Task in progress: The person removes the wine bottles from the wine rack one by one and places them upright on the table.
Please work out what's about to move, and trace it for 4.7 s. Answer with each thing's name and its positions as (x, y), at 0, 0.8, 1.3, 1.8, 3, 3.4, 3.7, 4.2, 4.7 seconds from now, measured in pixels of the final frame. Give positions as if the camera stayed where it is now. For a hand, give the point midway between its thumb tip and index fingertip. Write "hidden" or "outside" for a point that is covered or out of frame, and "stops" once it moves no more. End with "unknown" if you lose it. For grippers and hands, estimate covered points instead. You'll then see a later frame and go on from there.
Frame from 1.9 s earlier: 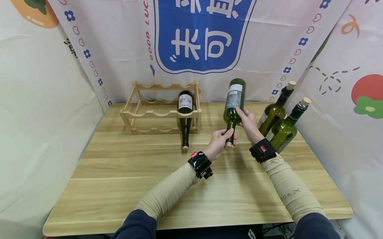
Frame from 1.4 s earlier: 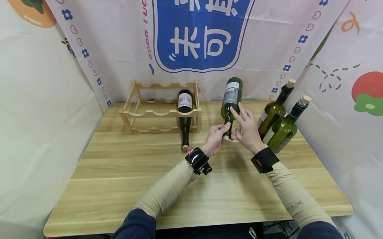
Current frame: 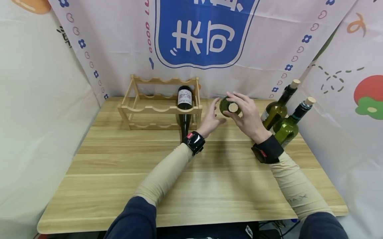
green wine bottle with cream and gray label: (228, 107) (232, 106) (235, 109) (242, 112) (254, 115) (255, 115) (254, 115) (252, 116) (249, 116)
left hand: (218, 109) (227, 113) (230, 116) (237, 118) (247, 121) (247, 120) (247, 121) (246, 121) (243, 121)
right hand: (222, 105) (230, 86) (233, 88) (241, 91) (258, 93) (258, 93) (256, 95) (255, 95) (251, 96)

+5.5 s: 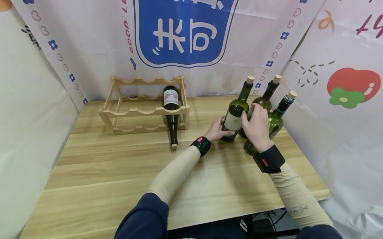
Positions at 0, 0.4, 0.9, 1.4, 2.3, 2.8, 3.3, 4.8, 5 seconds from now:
tall dark tapered wine bottle: (172, 112) (172, 112) (172, 112) (172, 112) (172, 112) (171, 112) (170, 113) (171, 124) (171, 128)
left hand: (225, 123) (209, 125) (183, 128) (171, 128) (170, 134) (172, 132) (171, 132) (170, 148) (170, 152)
right hand: (241, 108) (225, 120) (210, 119) (193, 115) (171, 114) (173, 114) (172, 115) (184, 119) (183, 123)

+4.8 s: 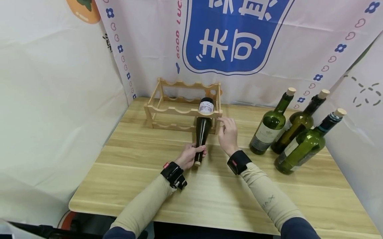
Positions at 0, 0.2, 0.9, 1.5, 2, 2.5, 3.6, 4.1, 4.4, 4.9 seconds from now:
tall dark tapered wine bottle: (203, 125) (203, 128) (199, 140) (195, 147) (196, 149) (197, 146) (201, 131) (205, 126) (208, 124) (214, 125)
left hand: (200, 146) (199, 150) (191, 166) (184, 176) (186, 179) (187, 179) (192, 165) (197, 159) (200, 158) (206, 160)
right hand: (216, 122) (215, 125) (202, 126) (199, 131) (200, 131) (201, 127) (204, 112) (208, 107) (211, 106) (216, 107)

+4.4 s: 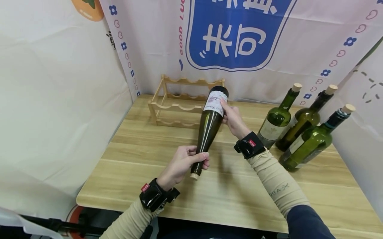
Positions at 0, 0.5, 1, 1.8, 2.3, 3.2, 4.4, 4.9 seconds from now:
tall dark tapered wine bottle: (211, 121) (217, 123) (223, 122) (232, 124) (236, 125) (239, 126) stops
left hand: (203, 155) (210, 157) (215, 158) (224, 158) (228, 159) unknown
right hand: (214, 103) (220, 104) (225, 104) (235, 106) (239, 106) (243, 107) (236, 134) (224, 132)

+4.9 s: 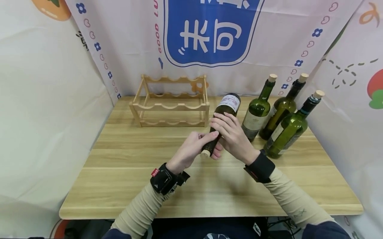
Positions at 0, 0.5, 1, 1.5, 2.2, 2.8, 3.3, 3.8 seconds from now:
tall dark tapered wine bottle: (222, 120) (218, 118) (229, 110) (225, 115) (231, 114) (243, 113) (256, 112) (266, 115)
left hand: (215, 138) (203, 120) (216, 126) (214, 133) (221, 133) (231, 131) (244, 131) (255, 132)
right hand: (208, 128) (211, 117) (223, 96) (223, 92) (230, 92) (243, 90) (254, 90) (264, 95)

